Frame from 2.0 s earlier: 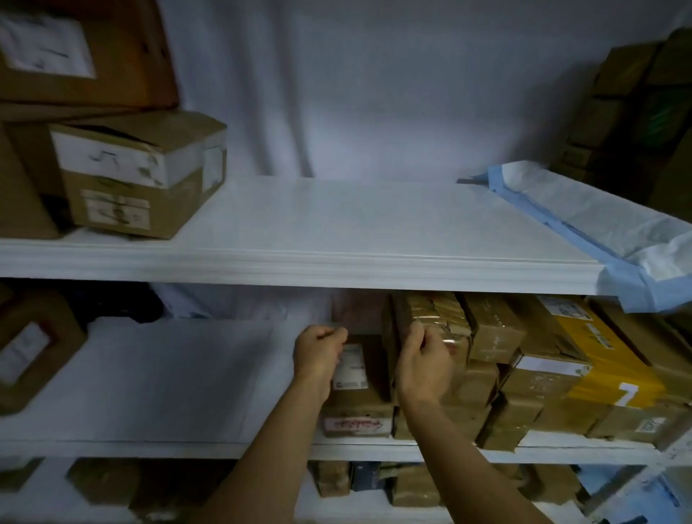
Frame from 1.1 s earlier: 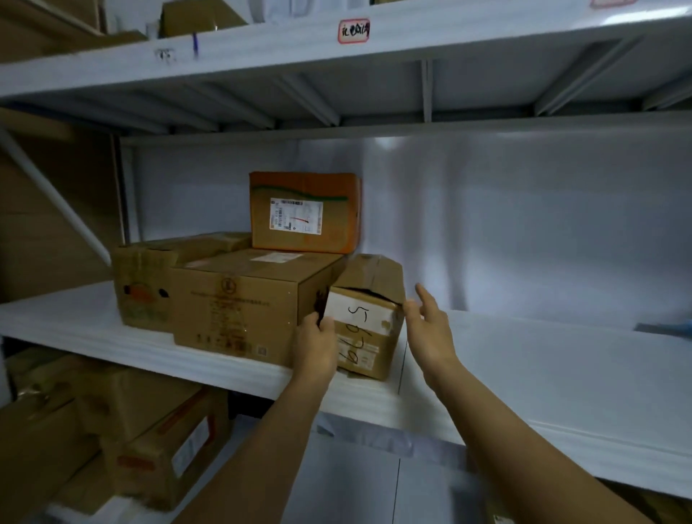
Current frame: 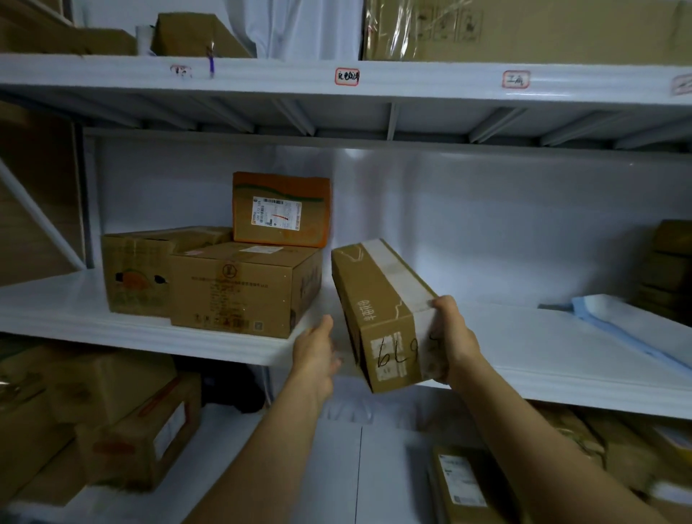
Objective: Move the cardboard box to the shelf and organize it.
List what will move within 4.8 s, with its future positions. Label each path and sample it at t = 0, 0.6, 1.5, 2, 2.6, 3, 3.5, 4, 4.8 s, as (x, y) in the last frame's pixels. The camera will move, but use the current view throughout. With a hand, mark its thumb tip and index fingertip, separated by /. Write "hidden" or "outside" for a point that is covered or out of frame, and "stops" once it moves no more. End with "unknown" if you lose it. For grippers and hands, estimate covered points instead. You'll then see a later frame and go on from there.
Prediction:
narrow cardboard box with white tape: (387, 313) (421, 393) outside (458, 464) (468, 468) (466, 472) (467, 466) (469, 460) (469, 460)
left hand: (330, 317)/(327, 323) (435, 437)/(416, 431) outside (460, 459)/(462, 474) (468, 455)/(467, 469) (469, 466)/(465, 473) (457, 457)/(464, 468) (328, 401)/(338, 401) (226, 221)/(235, 224)
right hand: (427, 300)/(417, 328) (485, 459)/(466, 454) outside (495, 462)/(483, 472) (497, 460)/(487, 473) (499, 475)/(491, 483) (516, 489)/(502, 496) (400, 364)/(392, 377) (310, 255)/(302, 257)

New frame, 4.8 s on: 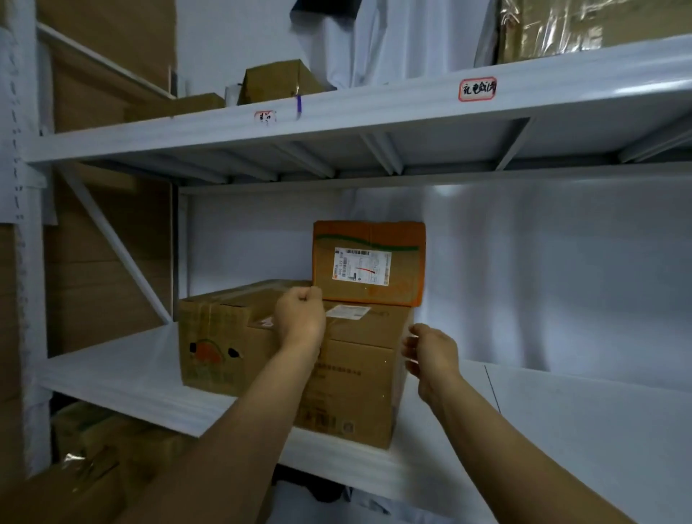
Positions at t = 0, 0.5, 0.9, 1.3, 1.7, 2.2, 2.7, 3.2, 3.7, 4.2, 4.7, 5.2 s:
orange box with green stripe: (368, 263) (367, 266) (363, 268) (370, 252) (398, 252) (455, 270) (536, 358) outside outside outside outside outside
left hand: (309, 288)/(321, 291) (328, 274)/(331, 277) (328, 286)/(330, 284) (335, 272)/(321, 260) (351, 259)/(334, 253) (389, 223)/(372, 240) (504, 316)/(460, 322) outside outside outside outside outside
right hand: (416, 331)/(406, 334) (422, 274)/(421, 275) (417, 267)/(416, 273) (430, 260)/(430, 267) (476, 261)/(460, 274) (611, 278)/(562, 298) outside outside outside outside outside outside

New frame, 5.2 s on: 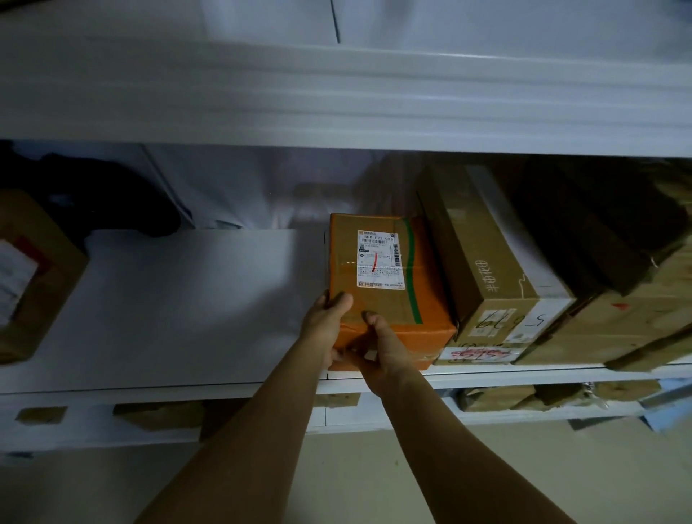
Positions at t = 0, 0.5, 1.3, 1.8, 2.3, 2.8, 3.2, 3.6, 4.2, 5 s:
large cardboard box with pink sticker: outside outside outside outside outside outside outside outside (113, 464) (250, 314)
left hand: (351, 291)/(342, 292) (316, 313)/(311, 316) unknown
right hand: (356, 313)/(381, 326) (369, 331)/(380, 339) unknown

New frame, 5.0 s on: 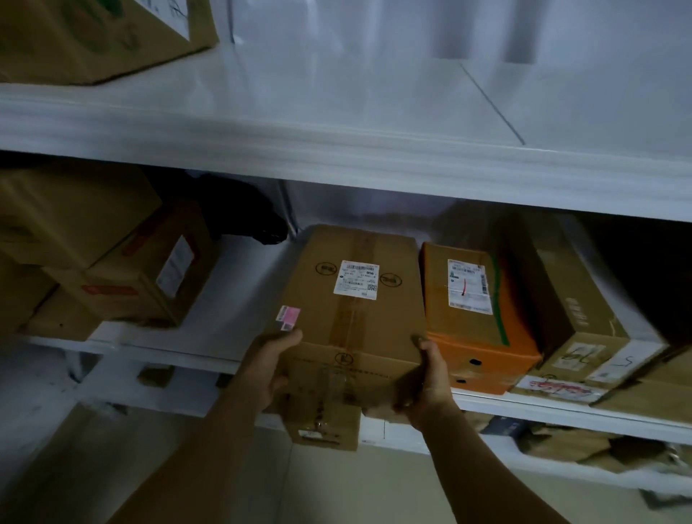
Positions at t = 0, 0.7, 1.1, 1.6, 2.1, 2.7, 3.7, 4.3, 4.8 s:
large cardboard box with pink sticker: (348, 319) (357, 298) (343, 324) stops
cardboard box with fruit print: (103, 38) (103, 38) (103, 38) (103, 38) outside outside (178, 200) (367, 513) (504, 357)
left hand: (305, 334)/(300, 336) (316, 331)/(288, 328) (259, 297)/(275, 319) outside outside outside unknown
right hand: (409, 337)/(393, 347) (393, 343)/(407, 360) (336, 285)/(324, 299) outside outside outside (524, 236)/(401, 295) outside outside/(605, 392)

